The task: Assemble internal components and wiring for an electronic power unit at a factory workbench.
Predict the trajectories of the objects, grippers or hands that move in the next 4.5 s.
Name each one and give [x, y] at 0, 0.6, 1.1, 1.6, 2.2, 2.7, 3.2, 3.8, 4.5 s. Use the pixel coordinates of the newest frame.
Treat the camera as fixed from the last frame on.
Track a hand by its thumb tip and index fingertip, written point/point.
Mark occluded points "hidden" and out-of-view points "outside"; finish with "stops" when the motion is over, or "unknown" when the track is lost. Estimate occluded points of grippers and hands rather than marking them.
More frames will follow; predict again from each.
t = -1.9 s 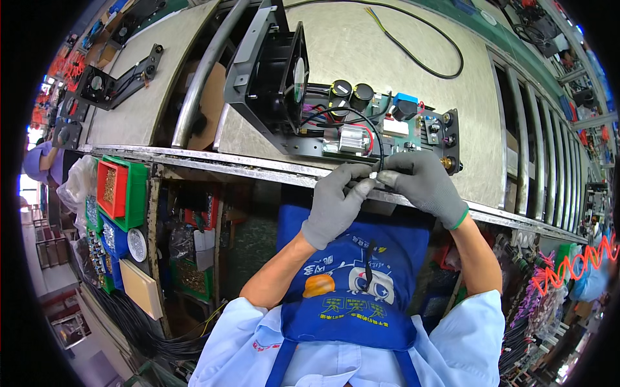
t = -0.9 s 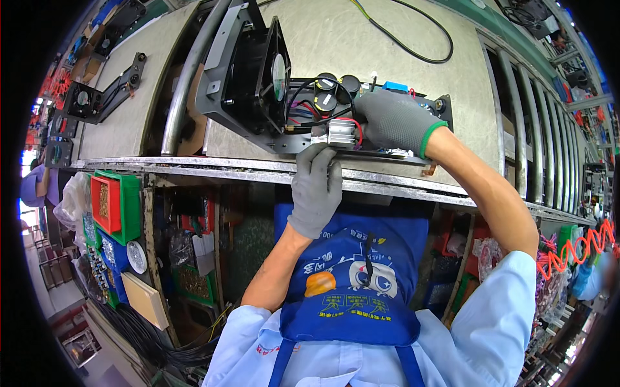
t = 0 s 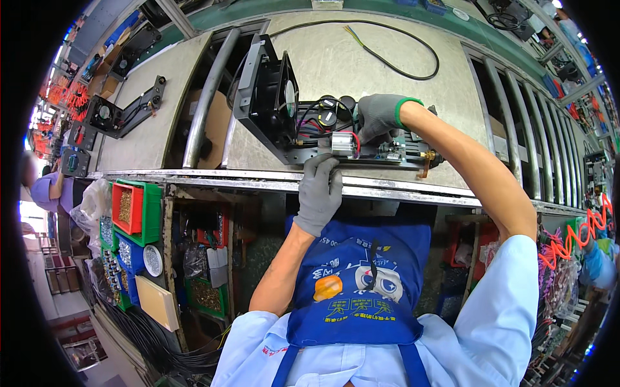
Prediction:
left hand: [338, 174]/[335, 161] [337, 173]/[334, 161] [338, 173]/[335, 161] [336, 176]/[331, 162] [338, 159]/[332, 141] [328, 165]/[322, 148] [328, 167]/[323, 150] [330, 170]/[323, 152] [310, 157]/[299, 143]
right hand: [364, 145]/[375, 137] [374, 120]/[387, 122] [372, 96]/[365, 98] [393, 99]/[389, 94] [381, 138]/[381, 132] [363, 136]/[357, 129] [361, 139]/[358, 136] [362, 135]/[347, 115] [492, 266]/[494, 266]

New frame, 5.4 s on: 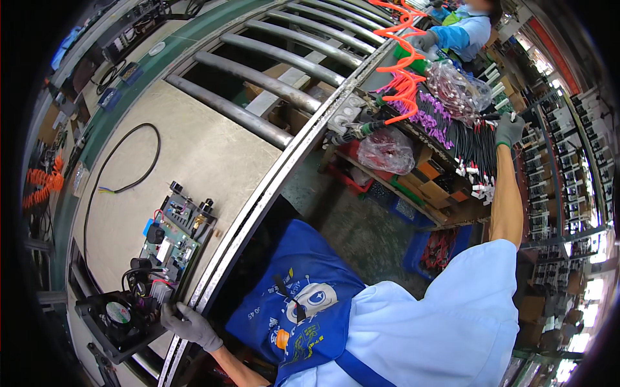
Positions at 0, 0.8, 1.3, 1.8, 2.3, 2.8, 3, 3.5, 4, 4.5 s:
power unit chassis with fan and circuit board: [150, 273] [148, 290] [156, 286] [174, 295] [183, 297] [169, 297] [155, 294] [148, 283] stops
black sleeved wire harness: [506, 118] [372, 105] [131, 160] [112, 203] [108, 216] [110, 219] [109, 221] [107, 236] stops
left hand: [177, 305]/[164, 303] [189, 306]/[175, 303] [193, 306]/[181, 302] [211, 310]/[204, 305] [218, 314]/[212, 309] [207, 308]/[199, 303] [197, 306]/[186, 302] [183, 307]/[172, 305] [176, 311]/[166, 309] [177, 315]/[165, 314]
right hand: [504, 111]/[508, 115] [481, 13]/[479, 6] [136, 224]/[133, 217] [143, 257]/[147, 248] [143, 265]/[146, 257] [146, 261]/[147, 259] [142, 257]/[139, 254] [274, 228]/[269, 221] [391, 159]/[391, 155] [386, 142]/[389, 143]

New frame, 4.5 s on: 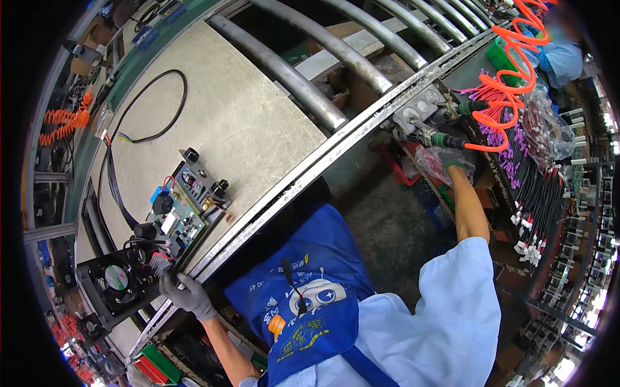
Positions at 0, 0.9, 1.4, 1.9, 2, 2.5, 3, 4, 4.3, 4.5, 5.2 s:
power unit chassis with fan and circuit board: [150, 244] [150, 244] [150, 244] [158, 248] [157, 248] [160, 251] [160, 252] [160, 251] stops
thin red wire with white connectors: hidden [419, 198] [210, 179] [211, 147] [209, 149] [206, 153] [204, 158] [219, 170] [216, 165] [216, 167] [202, 189]
left hand: [177, 275]/[166, 272] [185, 274]/[172, 272] [191, 271]/[179, 265] [195, 269]/[183, 265] [195, 269]/[184, 266] [199, 274]/[189, 270] [202, 275]/[192, 270] [199, 272]/[189, 267] [199, 272]/[191, 268] [200, 274]/[191, 269] [197, 272]/[184, 267]
right hand: [450, 146]/[452, 146] [425, 175]/[423, 155] [195, 198]/[191, 191] [190, 193]/[183, 194] [190, 196]/[184, 196] [190, 201]/[181, 200] [193, 202]/[181, 200] [193, 201]/[183, 199] [196, 199]/[183, 198] [196, 200]/[182, 200] [191, 203]/[183, 195]

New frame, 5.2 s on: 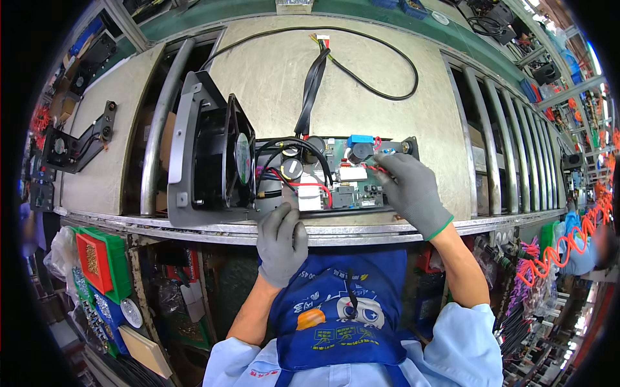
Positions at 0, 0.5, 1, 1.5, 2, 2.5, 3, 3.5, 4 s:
power unit chassis with fan and circuit board: [293, 172] [285, 172] [285, 172] [338, 177] [497, 175] [562, 198] stops
metal chassis with fan and loose cables: [77, 148] [77, 148] [77, 148] [77, 148] [77, 148] [77, 148] [89, 137] [121, 136] [236, 106]
thin red wire with white connectors: [376, 169] [392, 176] [387, 175] [418, 176] hidden hidden hidden hidden hidden
beige pallet board: [334, 111] [334, 111] [334, 111] [388, 118] [464, 126] [544, 155] stops
beige pallet board: [102, 145] [102, 145] [102, 145] [102, 145] [102, 145] [104, 139] [113, 137] [173, 135] [296, 113]
left hand: [298, 226]/[295, 213] [219, 226]/[203, 215] [197, 195]/[186, 187] [219, 196]/[210, 193] [406, 234]/[405, 216] [133, 166]/[125, 162] [149, 160]/[132, 169] [253, 175]/[225, 174] [322, 123]/[318, 94]
right hand: [379, 176]/[377, 163] [369, 172]/[366, 165] [421, 184]/[422, 171] [435, 222]/[443, 222] [458, 215]/[459, 214] [445, 206]/[447, 216] [456, 210]/[458, 220] [450, 204]/[451, 213] [398, 205]/[400, 199]

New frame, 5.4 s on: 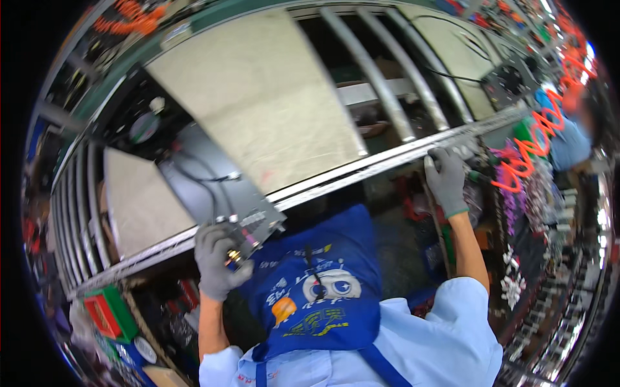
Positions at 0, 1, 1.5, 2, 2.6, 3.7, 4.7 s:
pneumatic screwdriver: [463, 170] hidden hidden [360, 86] [310, 109] [247, 129] [284, 114]
left hand: [251, 259]/[233, 246] [122, 352]/[118, 351] [121, 357]/[116, 350] [124, 353]/[119, 345] [125, 354]/[120, 343] [126, 355]/[120, 342] [125, 348]/[122, 345]
right hand: [433, 159]/[436, 151] [316, 70]/[302, 56] [327, 56]/[321, 38] [360, 60]/[357, 47] [322, 84]/[318, 73] [257, 108]/[264, 92] [286, 111]/[285, 96]

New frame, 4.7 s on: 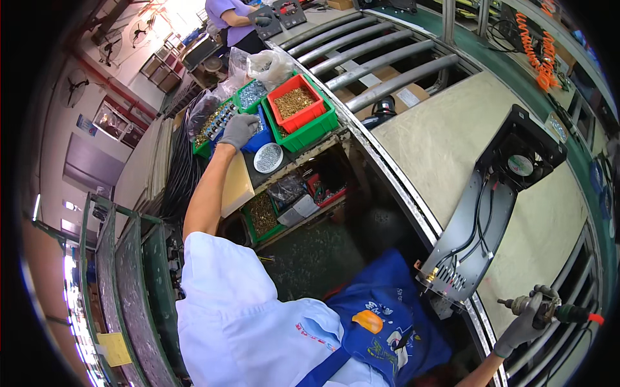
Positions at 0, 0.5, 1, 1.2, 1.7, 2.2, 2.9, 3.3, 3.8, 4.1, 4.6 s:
pneumatic screwdriver: [544, 309] [537, 311] [535, 310] [535, 331] [522, 352] [525, 342] [512, 322] [512, 311] [530, 331] [539, 338] [540, 347]
small silver screws: [257, 124] [247, 120] [331, 188] [427, 275] [451, 291] [452, 283] [429, 255] [431, 257] [466, 278] [481, 280] hidden
left hand: [258, 125]/[258, 120] [248, 118]/[247, 116] [329, 177]/[336, 174] [419, 268]/[424, 270] [449, 286]/[455, 285] [452, 275]/[456, 275] [430, 250]/[430, 250] [432, 253]/[435, 249] [464, 274]/[467, 276] [484, 275]/[480, 282] [555, 237]/[548, 232]
right hand: [538, 296]/[547, 291] [530, 294]/[541, 286] [521, 291]/[527, 286] [526, 309]/[538, 301] [527, 354]/[545, 336] [523, 334]/[542, 316] [490, 295]/[504, 287] [493, 289]/[508, 282] [539, 330]/[556, 316] [545, 335]/[558, 322] [547, 343]/[551, 339]

